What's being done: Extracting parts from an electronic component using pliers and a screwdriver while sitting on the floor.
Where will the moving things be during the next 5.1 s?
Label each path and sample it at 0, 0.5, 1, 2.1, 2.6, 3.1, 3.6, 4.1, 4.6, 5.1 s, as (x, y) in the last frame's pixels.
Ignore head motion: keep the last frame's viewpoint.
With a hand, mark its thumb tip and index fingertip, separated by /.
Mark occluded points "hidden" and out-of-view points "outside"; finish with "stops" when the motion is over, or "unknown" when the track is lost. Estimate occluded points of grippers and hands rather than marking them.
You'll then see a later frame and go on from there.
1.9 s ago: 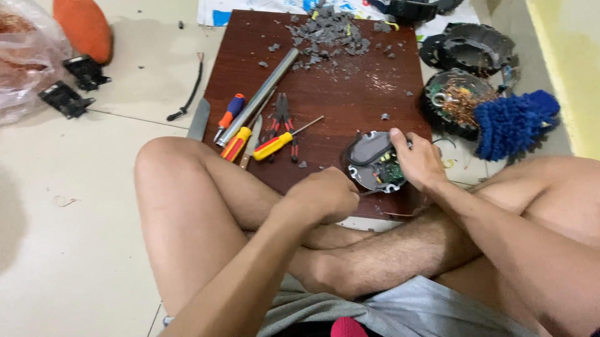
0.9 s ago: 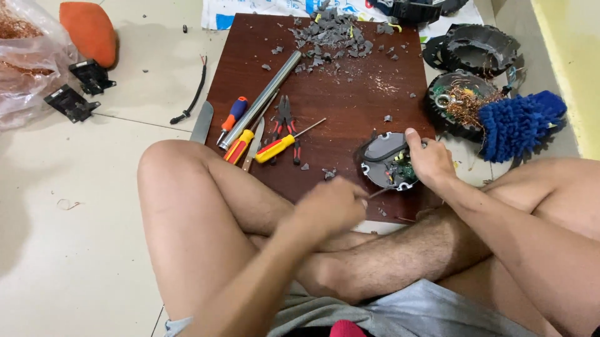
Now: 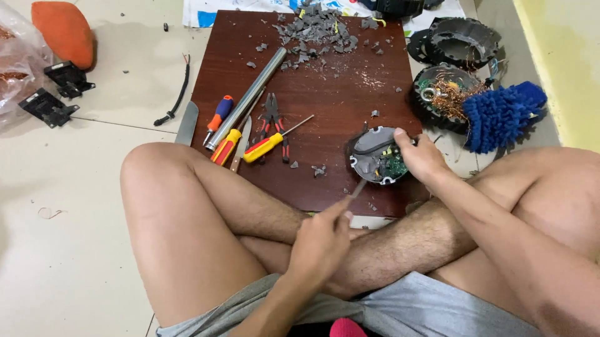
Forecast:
round motor housing with grey potting and circuit board: (377, 156) (372, 159) (366, 152) (371, 166) (396, 180) (402, 178) (409, 179) (405, 159) (387, 161) (391, 156)
long screwdriver with dark blue handle: (351, 198) (351, 195) hidden (371, 198) (365, 200) (359, 201) (365, 209) (302, 167) stops
red and black pliers: (272, 120) (272, 120) (272, 120) (272, 120) (272, 120) (272, 120) (272, 120) (272, 120) (272, 120) (297, 107)
yellow and red screwdriver: (274, 140) (274, 140) (274, 140) (274, 140) (274, 140) (274, 140) (274, 140) (274, 140) (274, 140) (258, 143)
left hand: (345, 220)/(348, 202) (340, 205)/(349, 204) (392, 180)/(388, 171) (355, 228)/(357, 220) (357, 217)/(350, 222) (347, 205)/(339, 208) (359, 215)/(346, 219) (303, 182)/(293, 182) (272, 148)/(264, 140) (291, 136)/(274, 126)
right hand: (400, 133)/(417, 141) (390, 144)/(394, 139) (387, 136)/(381, 144) (386, 137)/(394, 138) (378, 145)/(391, 155) (386, 140)/(399, 148) (391, 143)/(407, 151) (428, 125)/(437, 147) (397, 130)/(408, 143) (416, 127)/(421, 134)

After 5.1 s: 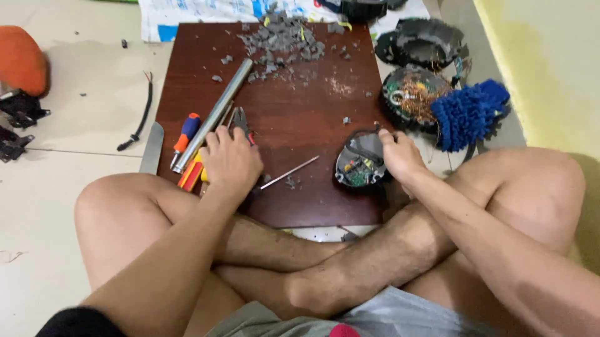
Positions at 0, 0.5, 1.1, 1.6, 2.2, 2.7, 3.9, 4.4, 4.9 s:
round motor housing with grey potting and circuit board: (361, 161) (358, 161) (359, 165) (359, 166) (347, 162) (357, 166) (362, 145) (370, 145) (343, 163)
red and black pliers: (242, 131) (257, 141) (319, 194) (351, 202) (352, 214) (352, 226) (316, 209) (308, 204) (258, 170)
yellow and red screwdriver: (205, 172) (222, 157) stops
left hand: (256, 149)/(237, 139) (249, 152)/(238, 140) (299, 200)/(292, 184) (327, 199)/(312, 189) (341, 213)/(328, 214) (342, 204)/(342, 214) (292, 205)/(288, 193) (294, 204)/(284, 194) (259, 169)/(241, 160)
right hand: (381, 130)/(389, 136) (379, 133)/(382, 139) (377, 137)/(383, 142) (389, 143)/(391, 146) (357, 150)/(366, 145) (386, 146)/(390, 150) (356, 179)/(353, 163) (403, 97)/(424, 95) (352, 162)/(355, 132)

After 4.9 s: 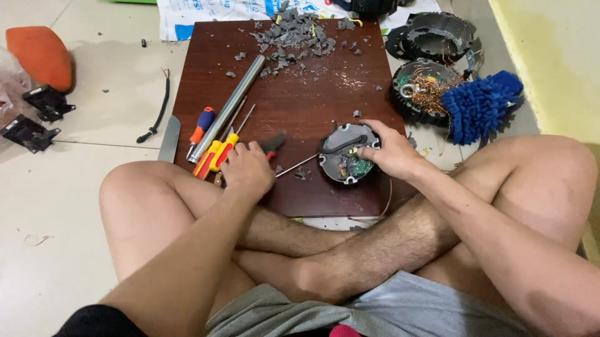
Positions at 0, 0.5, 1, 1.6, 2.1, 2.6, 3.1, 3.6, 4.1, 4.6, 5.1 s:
round motor housing with grey potting and circuit board: (348, 154) (357, 149) (352, 152) (359, 152) (356, 154) (368, 139) (358, 155) (348, 150) (347, 151) stops
long screwdriver with dark blue handle: (282, 173) (278, 158) (311, 190) hidden hidden hidden (320, 191) (299, 193) (299, 193) (299, 192) (308, 188)
left hand: (268, 160)/(251, 152) (276, 172)/(267, 168) (308, 198)/(305, 198) (330, 194)/(335, 192) (326, 201)/(330, 203) (369, 160)/(362, 168) (317, 197)/(321, 192) (295, 201)/(300, 194) (295, 199)/(299, 194) (292, 199)/(296, 194) (300, 199)/(311, 197)
right hand: (356, 154)/(360, 125) (359, 145)/(370, 122) (357, 149)/(365, 125) (361, 150)/(370, 127) (361, 150)/(370, 129) (360, 149)/(363, 126) (359, 150)/(367, 130) (358, 151)/(370, 148) (361, 143)/(371, 141) (365, 74)/(368, 44) (363, 144)/(373, 132)

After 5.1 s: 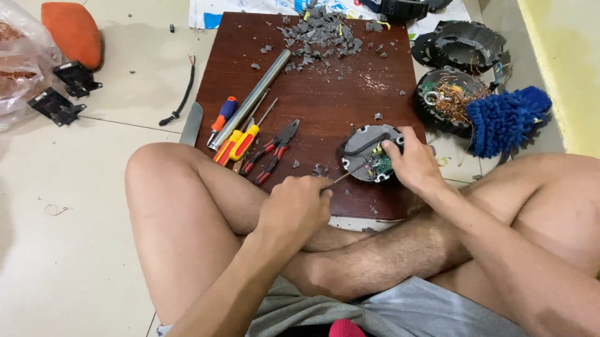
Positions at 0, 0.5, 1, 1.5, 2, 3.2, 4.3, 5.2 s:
round motor housing with grey potting and circuit board: (371, 154) (374, 155) (387, 155) (372, 153) (369, 161) (372, 161) (369, 110) (384, 151)
long screwdriver with dark blue handle: (331, 184) (352, 171) (350, 180) (348, 189) (348, 191) (349, 179) (298, 164) (325, 192)
left hand: (324, 194)/(334, 193) (332, 185)/(334, 189) (363, 161)/(363, 170) (340, 205)/(343, 195) (334, 214)/(342, 197) (330, 197)/(342, 182) (291, 169)/(295, 163) (323, 205)/(329, 192)
right hand: (385, 144)/(395, 134) (381, 143)/(388, 128) (382, 144)/(385, 129) (386, 138)/(390, 130) (381, 145)/(385, 139) (384, 143)/(381, 139) (382, 137)/(387, 107) (408, 151)/(419, 138)

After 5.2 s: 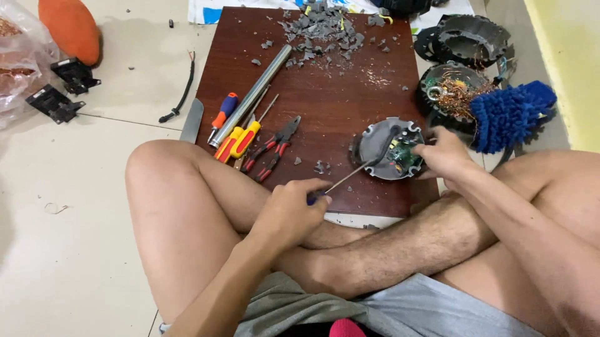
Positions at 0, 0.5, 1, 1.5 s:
round motor housing with grey potting and circuit board: (389, 149) (388, 153) (389, 160) (395, 165)
long screwdriver with dark blue handle: (328, 190) (348, 194) (356, 201) hidden
left hand: (327, 203)/(333, 189) (354, 203)/(354, 192) (346, 212)/(352, 212) (366, 206)/(361, 203)
right hand: (413, 149)/(424, 137) (397, 128)/(419, 134) (384, 140)/(396, 132) (393, 145)/(397, 142)

